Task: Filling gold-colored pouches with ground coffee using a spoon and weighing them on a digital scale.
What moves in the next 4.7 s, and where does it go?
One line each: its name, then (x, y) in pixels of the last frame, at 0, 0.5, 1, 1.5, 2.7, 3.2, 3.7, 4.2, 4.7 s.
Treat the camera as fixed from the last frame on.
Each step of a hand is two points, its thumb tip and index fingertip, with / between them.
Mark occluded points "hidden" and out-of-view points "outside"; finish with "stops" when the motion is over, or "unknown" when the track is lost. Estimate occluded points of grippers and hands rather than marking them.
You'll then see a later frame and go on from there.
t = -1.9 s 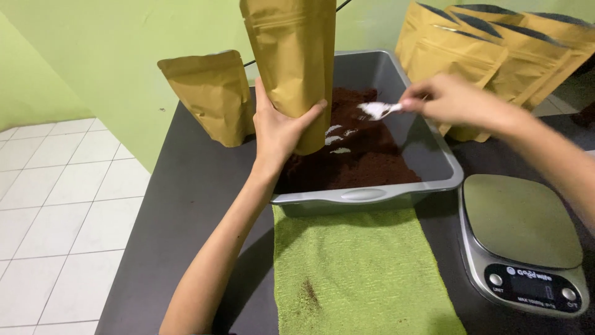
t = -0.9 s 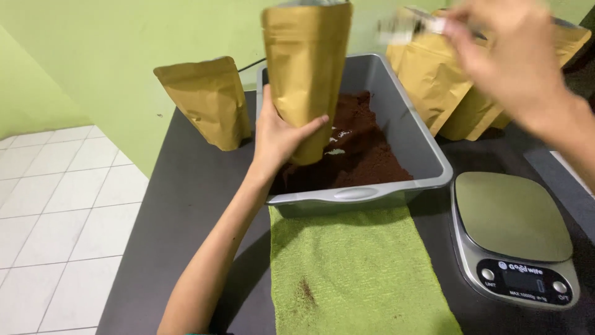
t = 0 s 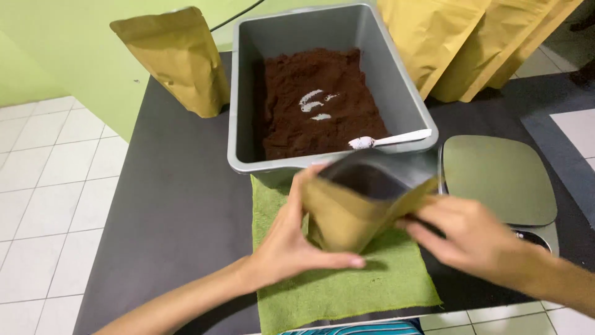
open gold pouch: (364, 203) (362, 191) (443, 190) (593, 124) (564, 129) (564, 129) (537, 120) (333, 9) (319, 41)
white plastic spoon: (389, 140) (389, 140) (389, 140) (389, 140) (389, 140) (389, 140) (389, 140) (389, 140) (370, 141)
left hand: (358, 263)/(327, 170) (312, 219)/(313, 216) (376, 213)/(378, 211) (490, 152)/(497, 150) (346, 130)/(322, 120) (331, 110)/(348, 96) (334, 94)/(334, 72) (374, 123)/(270, 7) (313, 104)/(287, 35)
right hand: (407, 234)/(395, 210) (401, 228)/(391, 205) (462, 230)/(459, 222) (588, 173)/(581, 179) outside/(590, 192) (584, 196)/outside (555, 138)/(548, 121) (368, 87)/(368, 112) (381, 134)/(383, 133)

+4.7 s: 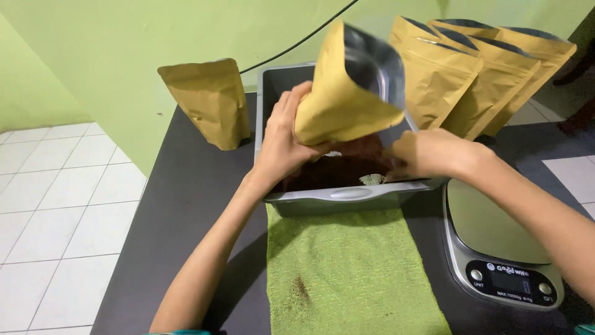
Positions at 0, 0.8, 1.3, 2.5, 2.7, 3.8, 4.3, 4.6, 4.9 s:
open gold pouch: (349, 93) (354, 122) (359, 124) (344, 106) (358, 127) (340, 113) stops
white plastic spoon: (383, 178) (382, 99) hidden (443, 62) (437, 66) (410, 84) (402, 90) (401, 90) (409, 78)
left hand: (336, 143)/(317, 86) (325, 170)/(331, 117) (322, 170)/(326, 115) (317, 163)/(313, 108) (320, 172)/(328, 118) (319, 169)/(313, 116) stops
right hand: (393, 172)/(394, 171) (405, 113)/(396, 104) (386, 119)/(367, 115) (482, 62)/(470, 56) (415, 110)/(400, 105) (438, 78)/(431, 75) (425, 80)/(419, 85) (427, 79)/(422, 83) (438, 70)/(432, 72)

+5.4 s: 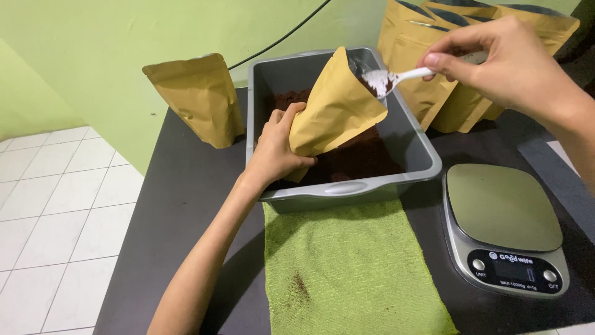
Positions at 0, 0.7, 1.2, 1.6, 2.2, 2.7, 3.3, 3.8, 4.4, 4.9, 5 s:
open gold pouch: (336, 106) (336, 107) (335, 106) (315, 85) (288, 68) (380, 214) (541, 178) (560, 152) stops
white plastic spoon: (400, 76) (400, 65) (400, 70) (434, 56) (430, 164) stops
left hand: (315, 164)/(308, 109) (315, 164)/(307, 109) (313, 164)/(306, 109) (309, 145)/(285, 88) (323, 126)/(270, 70) (389, 270)/(335, 201) (534, 244)/(466, 161) (555, 236)/(489, 151) (301, 122)/(290, 133) (318, 142)/(300, 153) (319, 139)/(304, 147)
right hand: (424, 62)/(421, 68) (432, 53)/(425, 56) (428, 59)/(420, 61) (465, 49)/(458, 49) (404, 164)/(392, 141) (404, 256)/(400, 252) (532, 238)/(530, 237) (568, 205)/(561, 204) outside/(592, 214) outside/(584, 213) (590, 217)/(582, 206)

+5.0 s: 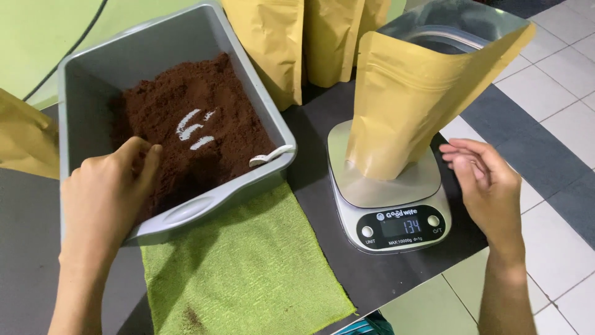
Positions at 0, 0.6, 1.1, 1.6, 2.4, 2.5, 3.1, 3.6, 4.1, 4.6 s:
open gold pouch: (418, 91) (414, 49) (43, 98) (116, 115) (147, 119) (146, 121) (150, 121) (137, 114) (104, 97) outside
white plastic spoon: (272, 154) (272, 154) (272, 154) (260, 161) hidden hidden hidden (136, 96) (222, 123) (271, 156)
left hand: (157, 152)/(141, 169) (130, 157)/(104, 116) (115, 180)/outside (137, 173)/(60, 95) (151, 182)/(103, 107) (149, 181)/(104, 107) (147, 179)/(102, 108) (141, 172)/(87, 104) (124, 159)/(47, 99) outside
right hand: (457, 157)/(450, 145) (438, 99)/(443, 78) (87, 170)/(130, 172) (271, 151)/(279, 144) (179, 100)/(155, 115) (185, 106)/(169, 117) (134, 108)/(130, 106) (169, 71)/(164, 68) (280, 80)/(245, 100) (245, 187)/(204, 146)

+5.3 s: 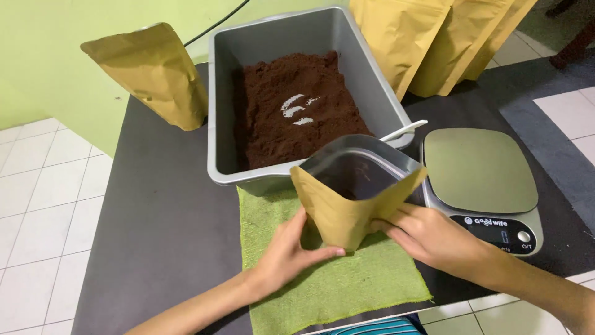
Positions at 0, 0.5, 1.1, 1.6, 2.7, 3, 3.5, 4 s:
open gold pouch: (355, 195) (384, 215) (535, 110) (539, 111) (539, 111) (526, 106) (300, 46) (291, 66)
white plastic spoon: (402, 131) (402, 131) (402, 131) (402, 131) (402, 131) (402, 131) (402, 131) (374, 144)
left hand: (347, 258)/(327, 193) (338, 237)/(342, 233) (464, 147)/(463, 148) (315, 115)/(330, 112) (298, 100)/(279, 105) (309, 98)/(298, 84) (306, 130)/(278, 45) (290, 127)/(273, 67)
right hand: (388, 234)/(374, 225) (422, 236)/(420, 233) (544, 154)/(539, 162) outside/(578, 165) (545, 165)/(552, 140) (545, 147)/(549, 149) (361, 73)/(368, 83) (382, 139)/(385, 142)

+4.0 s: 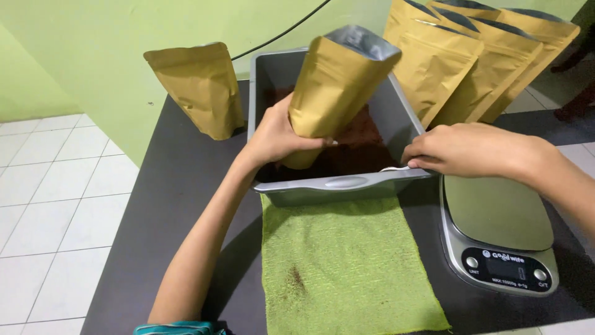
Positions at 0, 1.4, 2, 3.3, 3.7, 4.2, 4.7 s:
open gold pouch: (335, 91) (340, 100) (333, 96) (407, 145) (375, 234) (411, 228) (576, 155)
white plastic spoon: (402, 168) (385, 82) (396, 60) hidden (415, 165) stops
left hand: (329, 144)/(318, 90) (316, 145)/(317, 105) (317, 143)/(312, 105) (415, 231)/(395, 176) (386, 279)/(382, 225) (429, 284)/(424, 244) (462, 181)/(470, 167)
right hand: (411, 164)/(411, 169) (388, 78)/(383, 72) (423, 47)/(419, 48) (428, 216)/(434, 204) (410, 256)/(400, 250) (453, 260)/(442, 255) (577, 196)/(566, 217)

